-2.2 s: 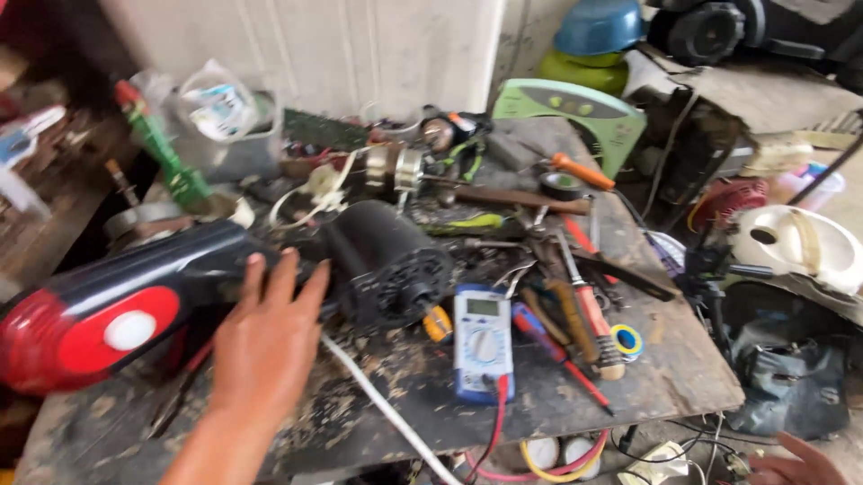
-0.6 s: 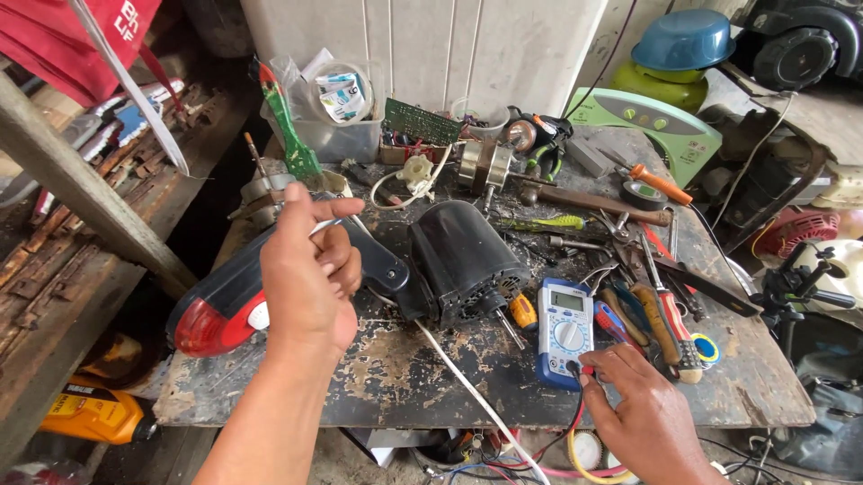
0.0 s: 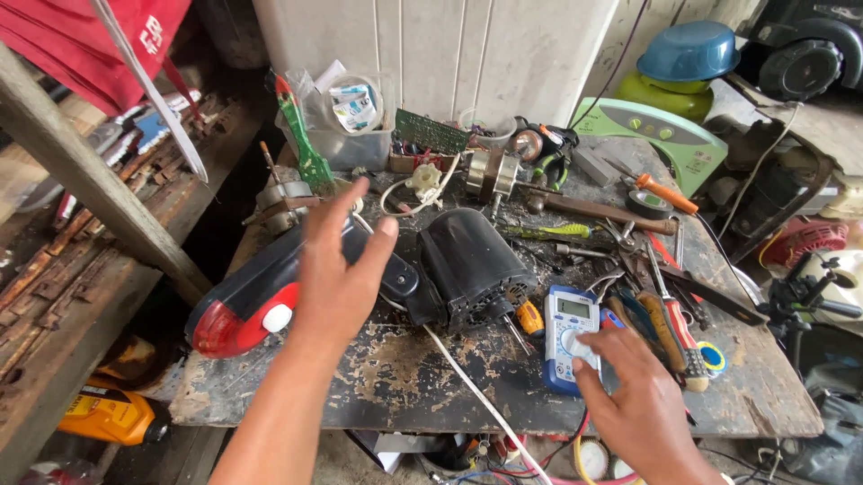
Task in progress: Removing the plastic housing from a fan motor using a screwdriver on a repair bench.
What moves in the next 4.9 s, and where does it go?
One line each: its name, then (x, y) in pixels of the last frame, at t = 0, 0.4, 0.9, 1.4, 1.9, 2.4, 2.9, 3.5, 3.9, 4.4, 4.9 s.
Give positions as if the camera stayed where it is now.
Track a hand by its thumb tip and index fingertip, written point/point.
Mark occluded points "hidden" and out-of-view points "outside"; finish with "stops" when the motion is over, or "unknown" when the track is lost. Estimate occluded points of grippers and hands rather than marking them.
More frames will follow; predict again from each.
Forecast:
black and red fan motor assembly: (394, 276) (390, 271) (398, 267) (424, 295) (399, 290) (354, 292) (343, 312) stops
red and blue screwdriver: (614, 322) (614, 322) (614, 322) (614, 322) (614, 322) (614, 322) (614, 322) (614, 322) (614, 322) (609, 337) outside
left hand: (383, 217)/(362, 178) (308, 242)/(264, 216) (283, 257)/(266, 216) (287, 265)/(268, 227) (271, 259)/(249, 226) (255, 306)/(219, 258) (246, 371)/(211, 266) (239, 358)/(186, 272) (350, 351)/(332, 262) (402, 412)/(421, 326) (442, 453)/(456, 440)
right hand: (579, 362)/(578, 343) (493, 253)/(513, 250) (497, 306)/(522, 252) (488, 393)/(568, 307) (430, 392)/(533, 324) (454, 342)/(425, 324) (459, 361)/(416, 353) (614, 329)/(601, 314) (553, 309)/(541, 294) (621, 342)/(611, 303) (630, 427)/(661, 400)

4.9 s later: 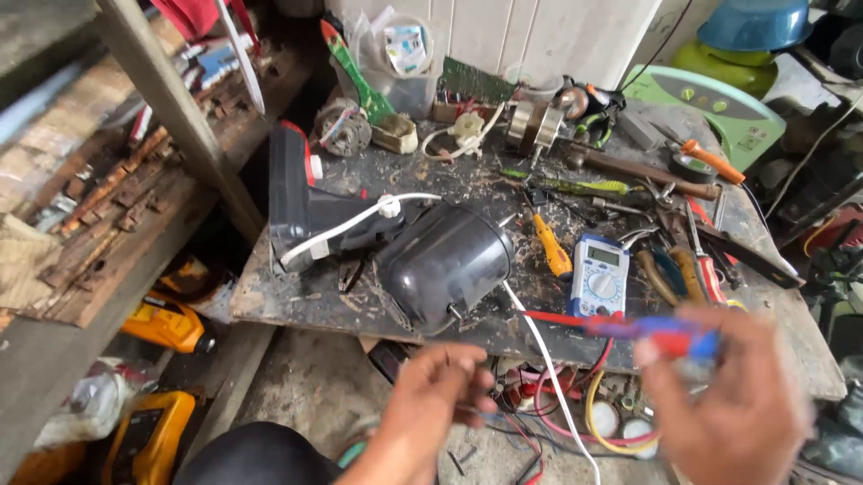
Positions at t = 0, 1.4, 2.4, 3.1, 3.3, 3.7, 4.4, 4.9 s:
red and blue screwdriver: (634, 329) (515, 399) (513, 401) (517, 385) (513, 381) (505, 376) stops
left hand: (468, 362)/(481, 355) (402, 335)/(478, 323) (402, 335)/(486, 323) (459, 323)/(489, 321) (457, 322)/(488, 322) (457, 322)/(487, 326) stops
right hand: (649, 341)/(682, 317) (515, 428)/(524, 404) (493, 447)/(511, 389) (513, 405)/(514, 379) (510, 400)/(511, 371) (507, 395)/(502, 367) stops

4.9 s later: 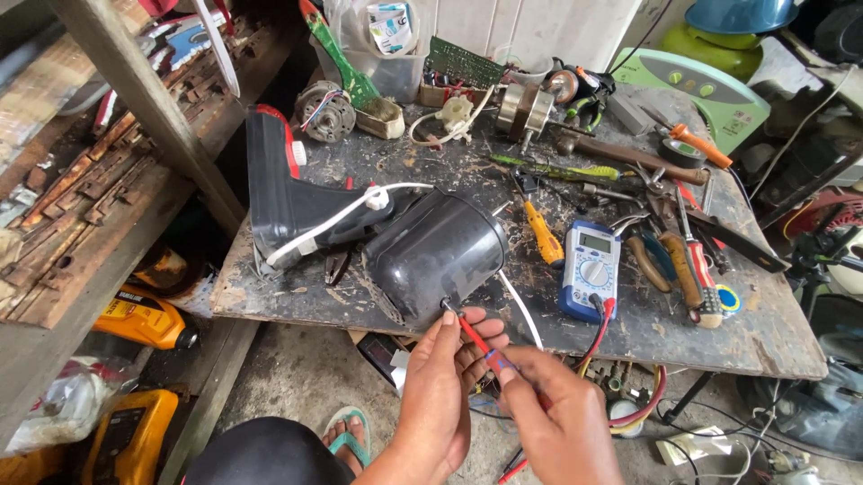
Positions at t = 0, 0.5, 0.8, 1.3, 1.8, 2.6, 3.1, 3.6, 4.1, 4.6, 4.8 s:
red and blue screwdriver: (494, 358) (499, 360) (498, 362) (498, 366) (512, 367) (582, 313) (622, 289) (576, 306) stops
blue and white multimeter: (589, 271) (589, 271) (589, 271) (589, 271) (589, 271) (589, 271) (589, 271) (589, 271) (621, 267) stops
left hand: (448, 312)/(483, 314) (448, 315)/(484, 315) (449, 314)/(485, 315) (447, 315)/(486, 318) (459, 319)/(495, 324) (547, 266)/(573, 283) (584, 247)/(609, 259) (556, 239)/(571, 260) stops
right hand: (500, 375)/(490, 356) (503, 375)/(489, 363) (502, 376)/(490, 364) (500, 383)/(493, 360) (511, 385)/(506, 361) (578, 324)/(582, 312) (613, 299)/(617, 283) (625, 283)/(615, 269) (624, 274)/(637, 274) (620, 266)/(634, 280) (621, 267)/(640, 279)

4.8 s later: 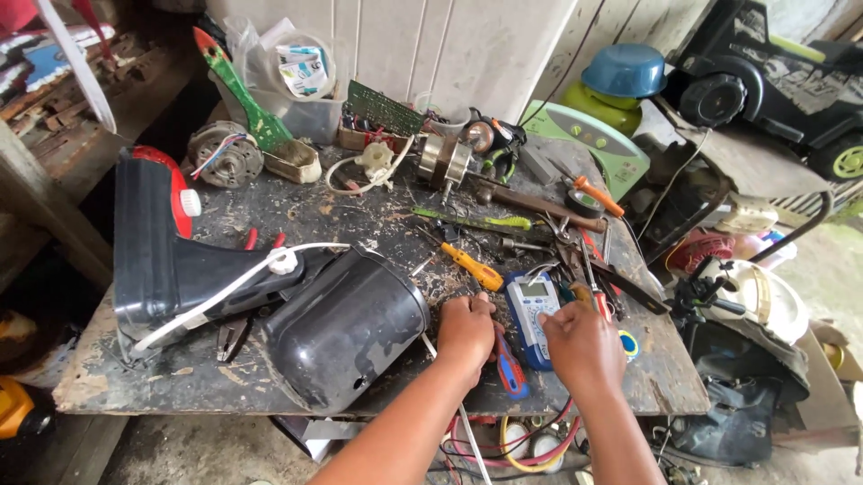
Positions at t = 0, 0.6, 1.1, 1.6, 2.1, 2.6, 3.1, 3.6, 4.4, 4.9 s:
red and blue screwdriver: (506, 360) (506, 359) (506, 363) (535, 352) (553, 353) (549, 351) (551, 346) (542, 333) (534, 340) (544, 345)
left hand: (479, 296)/(495, 312) (483, 294)/(497, 310) (485, 296)/(499, 311) (484, 304)/(500, 320) (481, 302)/(497, 312) (473, 307)/(487, 314) (473, 310)/(484, 312) (465, 302)/(478, 310) (496, 287)/(507, 299) (502, 292)/(519, 300)
right hand: (539, 319)/(556, 330) (532, 329)/(553, 320) (528, 361)/(525, 351) (537, 371)/(537, 354) (562, 372)/(564, 354) (558, 370)/(559, 354) (560, 362)/(558, 349) (552, 346)/(551, 333) (539, 363)/(542, 339) (547, 367)/(554, 347)

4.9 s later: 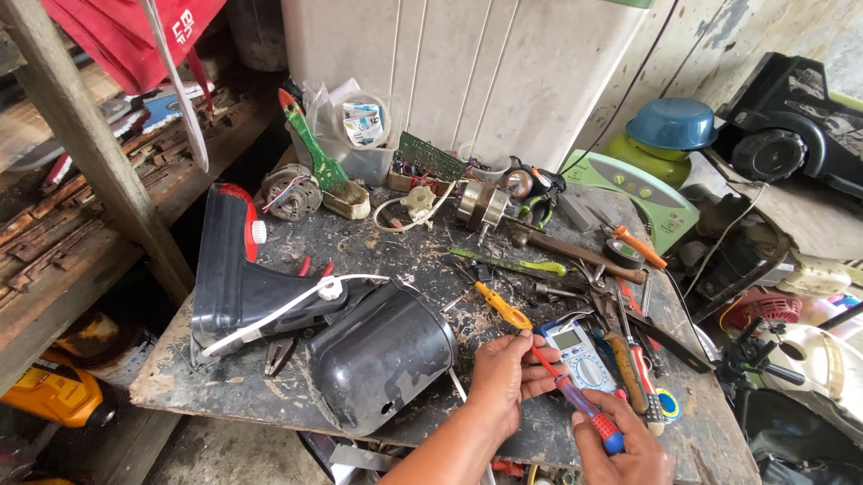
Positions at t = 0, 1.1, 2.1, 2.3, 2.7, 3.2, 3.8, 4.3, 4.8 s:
black and red fan motor assembly: (320, 322) (320, 322) (320, 322) (320, 322) (320, 322) (330, 323) (330, 294) (370, 302) (369, 316)
red and blue screwdriver: (572, 392) (564, 392) (555, 347) (531, 352) (502, 364) (512, 378) (532, 405) stops
left hand: (530, 333)/(547, 343) (527, 361)/(541, 376) (248, 270)/(268, 258) (310, 284)/(316, 284) (261, 262)/(276, 247) (310, 320)/(322, 273) (331, 314)/(338, 265) (332, 321)/(357, 273) (314, 352)/(345, 276)
right hand: (573, 415)/(582, 395) (567, 413)/(574, 394) (553, 356)/(571, 354) (535, 369)/(550, 368) (503, 384)/(523, 356) (474, 330)/(479, 331) (386, 445)/(394, 427) (435, 392)/(515, 310) (440, 406)/(487, 319)

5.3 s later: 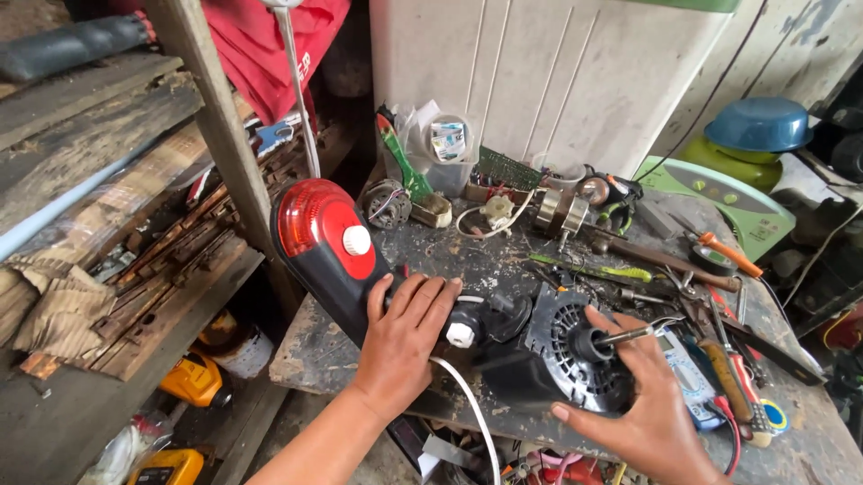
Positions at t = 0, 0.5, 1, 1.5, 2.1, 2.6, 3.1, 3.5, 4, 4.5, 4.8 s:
black and red fan motor assembly: (469, 321) (462, 306) (453, 284) (480, 272) (500, 257) (518, 257) (541, 263) (537, 260) (530, 262) (556, 278) (562, 288)
left hand: (414, 336)/(454, 281) (407, 318)/(448, 270) (389, 293)/(450, 250) (443, 267)/(484, 238) (446, 281)/(481, 219) (473, 305)/(492, 263) (533, 346)/(536, 265) (520, 330)/(532, 257) (480, 329)/(518, 263) (515, 336)/(555, 273) (525, 352)/(568, 293)
right hand: (557, 408)/(581, 320) (548, 391)/(583, 303) (507, 392)/(566, 309) (516, 395)/(578, 312) (506, 365)/(566, 298) (534, 357)/(574, 310) (535, 365)/(576, 337) (520, 353)/(567, 326) (491, 373)/(544, 336) (511, 383)/(574, 331) (521, 398)/(595, 329)

